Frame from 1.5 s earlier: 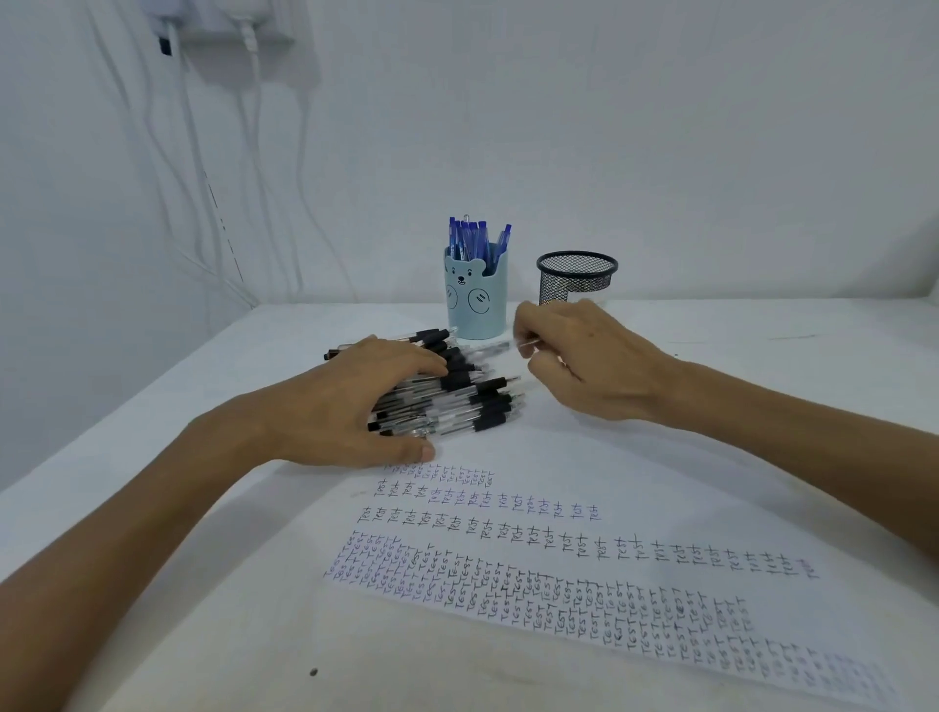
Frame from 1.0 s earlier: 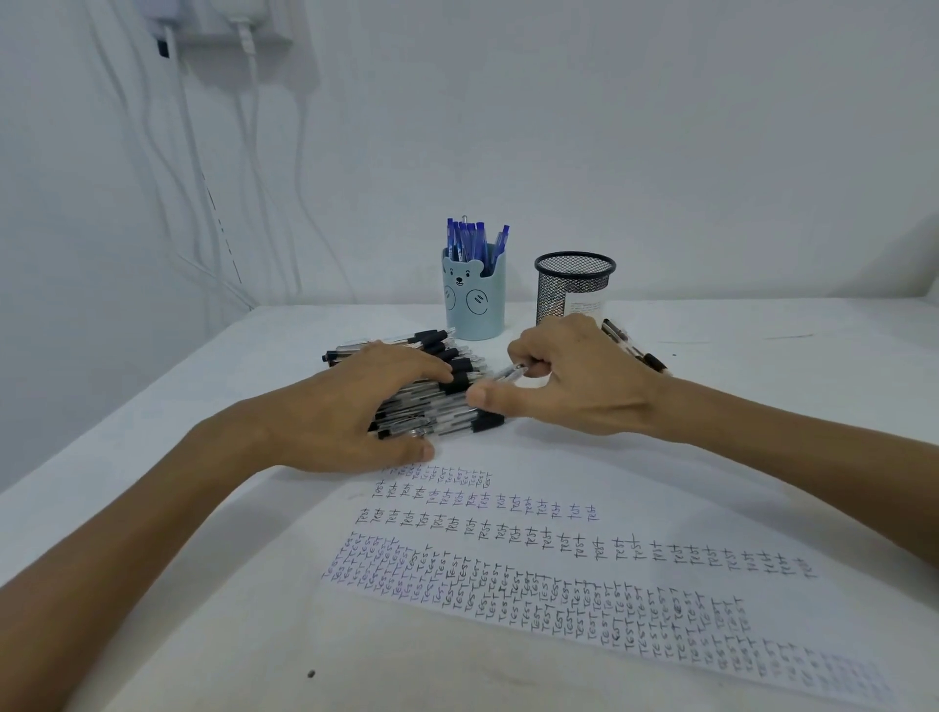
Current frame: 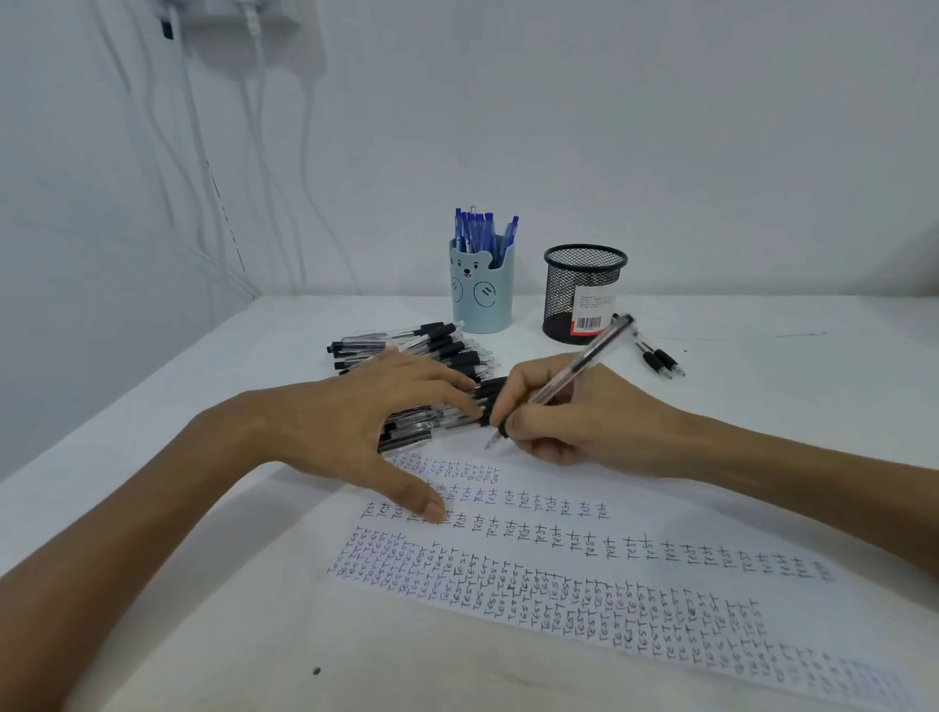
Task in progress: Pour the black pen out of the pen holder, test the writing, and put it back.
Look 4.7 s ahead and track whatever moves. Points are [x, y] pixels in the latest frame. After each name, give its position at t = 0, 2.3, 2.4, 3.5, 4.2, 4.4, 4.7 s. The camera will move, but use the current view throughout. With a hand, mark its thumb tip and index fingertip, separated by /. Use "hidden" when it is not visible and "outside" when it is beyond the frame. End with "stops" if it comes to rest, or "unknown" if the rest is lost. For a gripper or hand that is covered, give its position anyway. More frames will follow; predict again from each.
clear pen with black grip: [562, 379] [554, 386] [553, 388] [563, 359] [572, 365] [617, 354] [662, 319]
right hand: [506, 425]/[506, 430] [505, 443]/[523, 451] [506, 441]/[521, 449] [512, 362]/[518, 390] [542, 323]/[529, 366] [569, 342]/[614, 370] [640, 307]/[661, 319]

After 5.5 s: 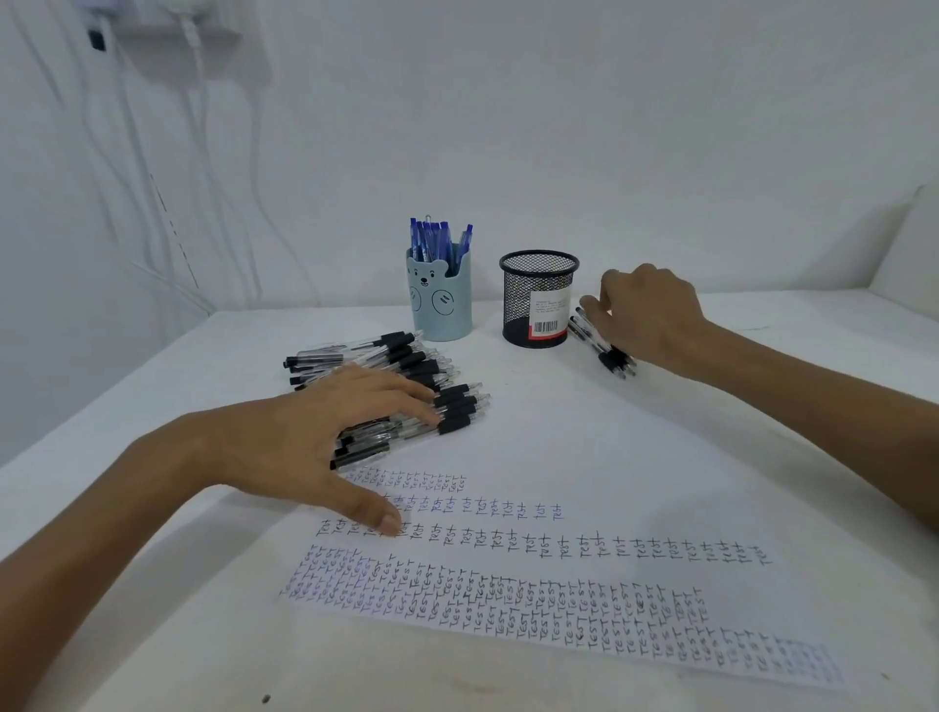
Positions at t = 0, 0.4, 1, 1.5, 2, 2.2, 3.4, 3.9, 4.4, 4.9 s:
clear pen with black grip: [408, 439] [408, 439] [403, 452] [465, 407] [510, 339] [519, 324] [496, 393] [491, 396] [490, 393] [496, 387]
left hand: [390, 522]/[445, 416] [400, 445]/[431, 392] [377, 411]/[416, 386] [375, 414]/[419, 386] [407, 523]/[453, 414] [401, 533]/[453, 436] [412, 534]/[453, 423] stops
right hand: [595, 292]/[623, 301] [480, 357]/[499, 362] [449, 424]/[452, 417] [450, 437]/[485, 400] [469, 345]/[487, 374] [495, 286]/[475, 360] [469, 452]/[475, 463] [471, 452]/[477, 463] [469, 450]/[477, 458] [470, 445]/[480, 452]

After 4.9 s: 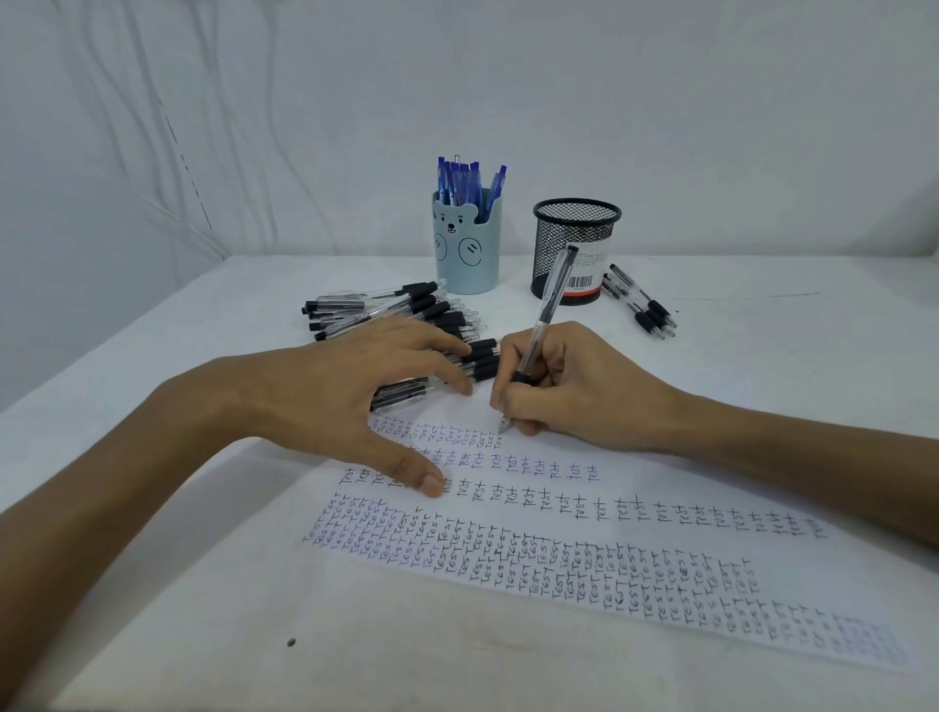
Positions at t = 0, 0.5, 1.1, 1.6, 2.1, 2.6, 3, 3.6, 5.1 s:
clear pen with black grip: [538, 336] [563, 309] [551, 314] [617, 326] [650, 273] [638, 282] hidden hidden hidden
clear pen with black grip: [434, 386] [434, 386] [434, 386] [434, 386] [434, 386] [447, 371] [457, 395] [425, 387] [556, 343]
left hand: [444, 484]/[485, 380] [445, 475]/[484, 377] [431, 403]/[429, 379] [425, 397]/[404, 381] [426, 398]/[408, 382] [419, 397]/[406, 383] [433, 393]/[402, 389] [408, 377]/[436, 361] [435, 489]/[478, 397]
right hand: [499, 400]/[510, 408] [504, 331]/[517, 368] [544, 275]/[510, 311] [570, 320]/[596, 348] [614, 259]/[670, 281] [613, 269]/[644, 261] [527, 309]/[550, 305] [453, 373]/[448, 365] [514, 399]/[525, 408]

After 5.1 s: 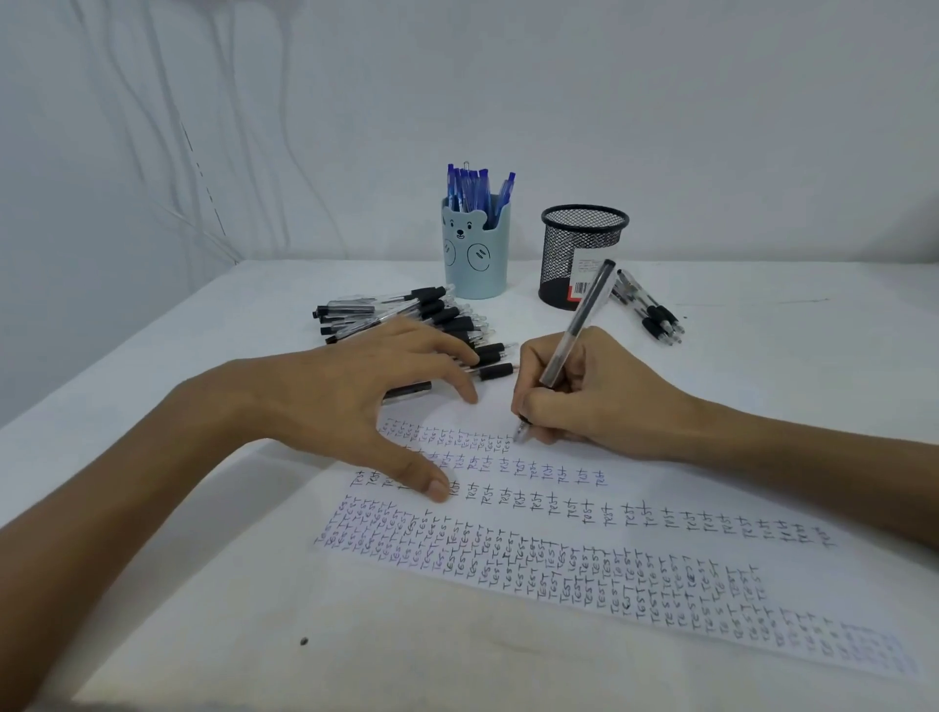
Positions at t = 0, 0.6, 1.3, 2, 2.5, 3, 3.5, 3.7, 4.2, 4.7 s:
clear pen with black grip: [565, 349] [561, 351] [559, 346] [558, 342] [561, 324] [552, 339] [632, 336] [669, 303] [670, 304] hidden
clear pen with black grip: [445, 382] [445, 382] [445, 382] [445, 382] [445, 382] [445, 382] [456, 383] [456, 382] [463, 380] [468, 351]
left hand: [444, 492]/[486, 402] [453, 483]/[487, 390] [452, 480]/[489, 388] [453, 477]/[497, 390] [450, 403]/[476, 377] [436, 404]/[454, 378] [444, 398]/[421, 396] [445, 400]/[422, 397] [444, 399]/[423, 397] [450, 362]/[441, 353]
right hand: [522, 404]/[533, 413] [518, 412]/[530, 419] [518, 404]/[528, 415] [519, 402]/[531, 411] [520, 324]/[513, 347] [549, 286]/[523, 327] [570, 330]/[592, 358] [623, 295]/[688, 316] [651, 271]/[695, 290] [624, 227]/[636, 246]

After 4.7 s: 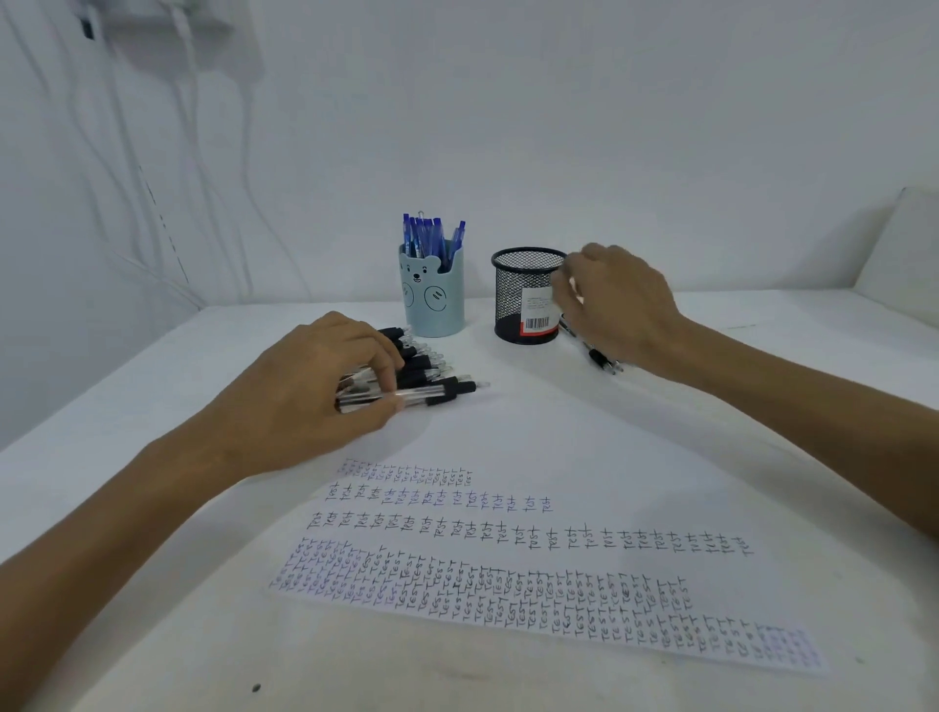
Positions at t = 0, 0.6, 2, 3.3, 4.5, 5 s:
clear pen with black grip: [415, 392] [423, 384] [499, 379] [493, 386] [515, 360] [500, 371]
left hand: [401, 402]/[394, 393] [415, 384]/[411, 375] [414, 520]/[445, 431] [415, 519]/[446, 432] [421, 482]/[442, 427] [399, 432]/[413, 418]
right hand: [562, 269]/[576, 285] [456, 387]/[458, 384] [471, 434]/[477, 440] [475, 445]/[484, 448] [491, 332]/[490, 388] [492, 334]/[472, 374]

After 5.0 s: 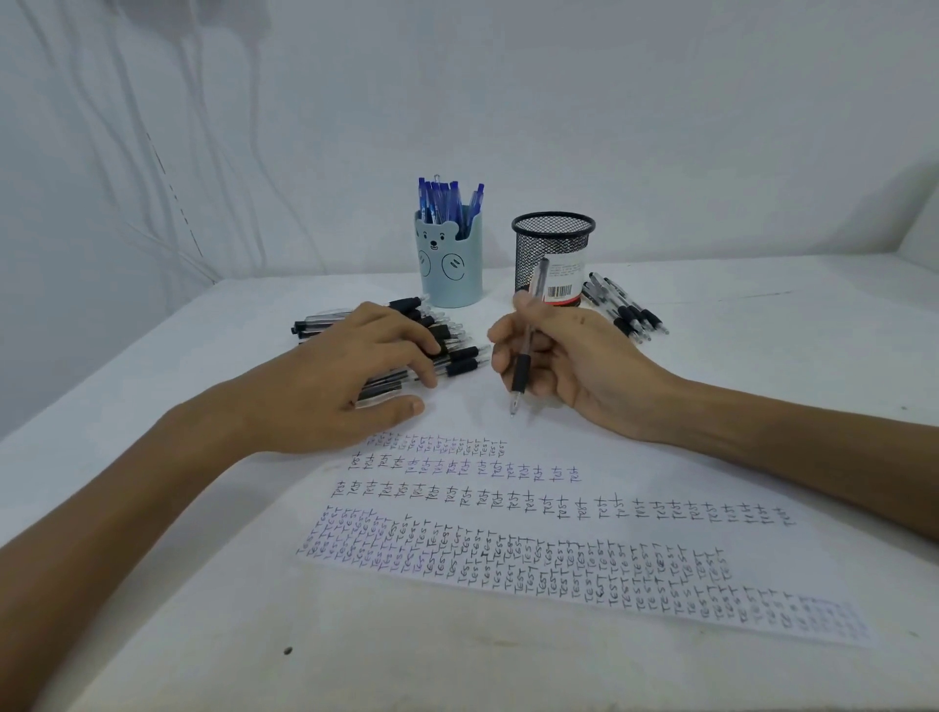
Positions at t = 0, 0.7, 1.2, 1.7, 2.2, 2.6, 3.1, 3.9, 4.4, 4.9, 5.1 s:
clear pen with black grip: [530, 335] [526, 337] [596, 320] [639, 303] [638, 303] hidden hidden hidden hidden hidden hidden
clear pen with black grip: hidden hidden hidden [424, 376] [424, 376] [424, 376] [444, 397] [505, 375] [558, 295] [546, 339] [552, 353]
left hand: [422, 401]/[435, 388] [418, 404]/[434, 384] [421, 405]/[439, 389] [424, 404]/[439, 387] [425, 401]/[443, 376] [417, 395]/[423, 363] [435, 399]/[426, 402] [440, 376]/[446, 395] [455, 479]/[482, 374] [452, 475]/[480, 380] [459, 474]/[479, 382]
right hand: [517, 299]/[496, 341] [500, 327]/[502, 333] [548, 341]/[602, 348] [622, 287]/[653, 309] [624, 286]/[636, 295] [551, 303]/[564, 312] [463, 401]/[453, 384] [461, 413]/[546, 379] [530, 253]/[501, 321] [502, 384]/[505, 395] [509, 409]/[514, 416]

